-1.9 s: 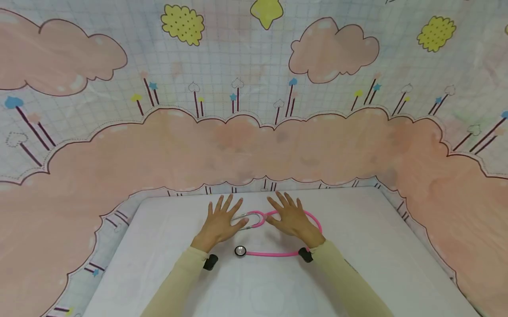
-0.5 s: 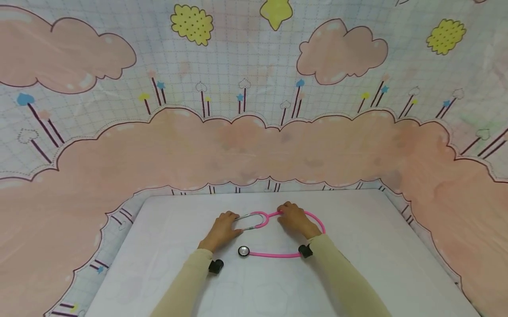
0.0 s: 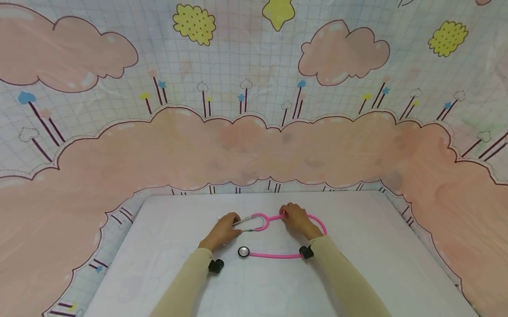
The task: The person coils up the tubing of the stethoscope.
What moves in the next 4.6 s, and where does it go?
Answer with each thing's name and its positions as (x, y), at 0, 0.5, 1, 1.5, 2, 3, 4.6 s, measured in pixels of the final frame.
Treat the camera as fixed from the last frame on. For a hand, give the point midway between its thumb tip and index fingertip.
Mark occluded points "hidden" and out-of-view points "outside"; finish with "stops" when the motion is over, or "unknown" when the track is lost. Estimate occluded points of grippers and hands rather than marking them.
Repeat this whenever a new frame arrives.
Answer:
pink stethoscope: (268, 220) (267, 215) (267, 215) (267, 216) (263, 214) (272, 232) (284, 239)
left hand: (235, 226) (236, 223) (239, 223) (236, 223) (231, 224) (237, 239) (252, 241)
right hand: (275, 216) (275, 212) (276, 212) (280, 214) (287, 211) (289, 208) (254, 217)

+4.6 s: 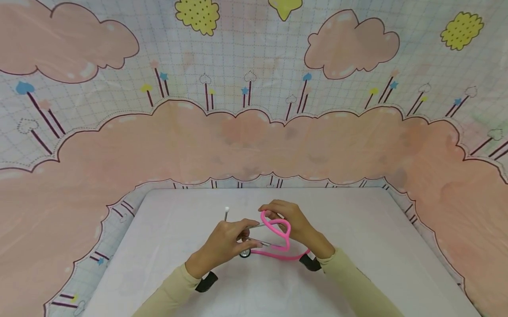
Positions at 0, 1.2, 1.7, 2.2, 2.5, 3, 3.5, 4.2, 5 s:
pink stethoscope: (287, 236) (282, 230) (281, 225) (278, 215) (265, 201) (257, 192) (255, 192) (255, 190) (265, 193)
left hand: (254, 237) (255, 230) (255, 228) (252, 220) (242, 210) (235, 201) (233, 201) (232, 199) (241, 202)
right hand: (257, 214) (257, 225) (262, 224) (262, 227) (267, 228) (270, 232) (266, 240) (273, 236) (272, 215)

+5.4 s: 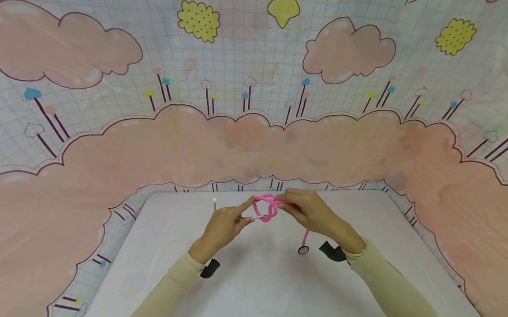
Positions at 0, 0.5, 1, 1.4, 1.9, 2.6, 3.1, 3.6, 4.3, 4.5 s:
pink stethoscope: (271, 203) (280, 220) (283, 230) (286, 236) (281, 230) (263, 209) (257, 204) (257, 205) (261, 212) (263, 213)
left hand: (250, 210) (259, 224) (262, 233) (263, 238) (258, 233) (243, 216) (237, 211) (238, 212) (242, 217) (245, 220)
right hand: (271, 207) (271, 204) (269, 207) (271, 213) (270, 216) (269, 226) (269, 239) (268, 246) (269, 251) (269, 251)

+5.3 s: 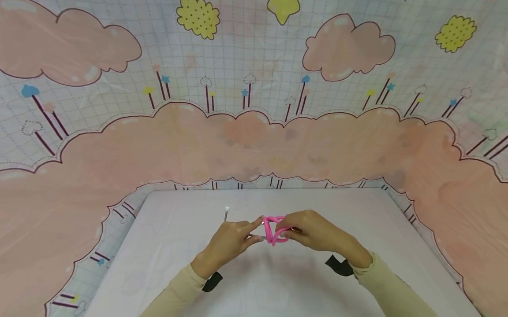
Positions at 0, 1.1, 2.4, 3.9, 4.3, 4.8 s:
pink stethoscope: (275, 227) (287, 244) (262, 209) (263, 213) stops
left hand: (258, 231) (266, 245) (244, 216) (246, 220) (248, 220) (250, 221)
right hand: (273, 236) (274, 226) (263, 227) (262, 238) (267, 235) (272, 233)

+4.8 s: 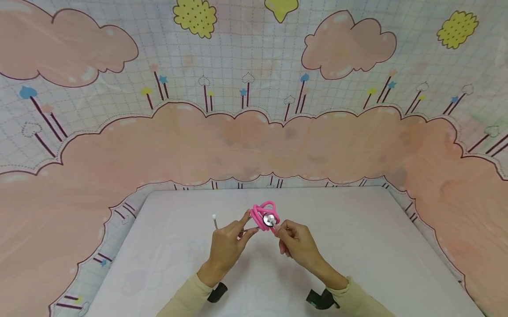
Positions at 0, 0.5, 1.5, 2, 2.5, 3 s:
right hand: (270, 234) (271, 230) (271, 219) (272, 218) (269, 211) unknown

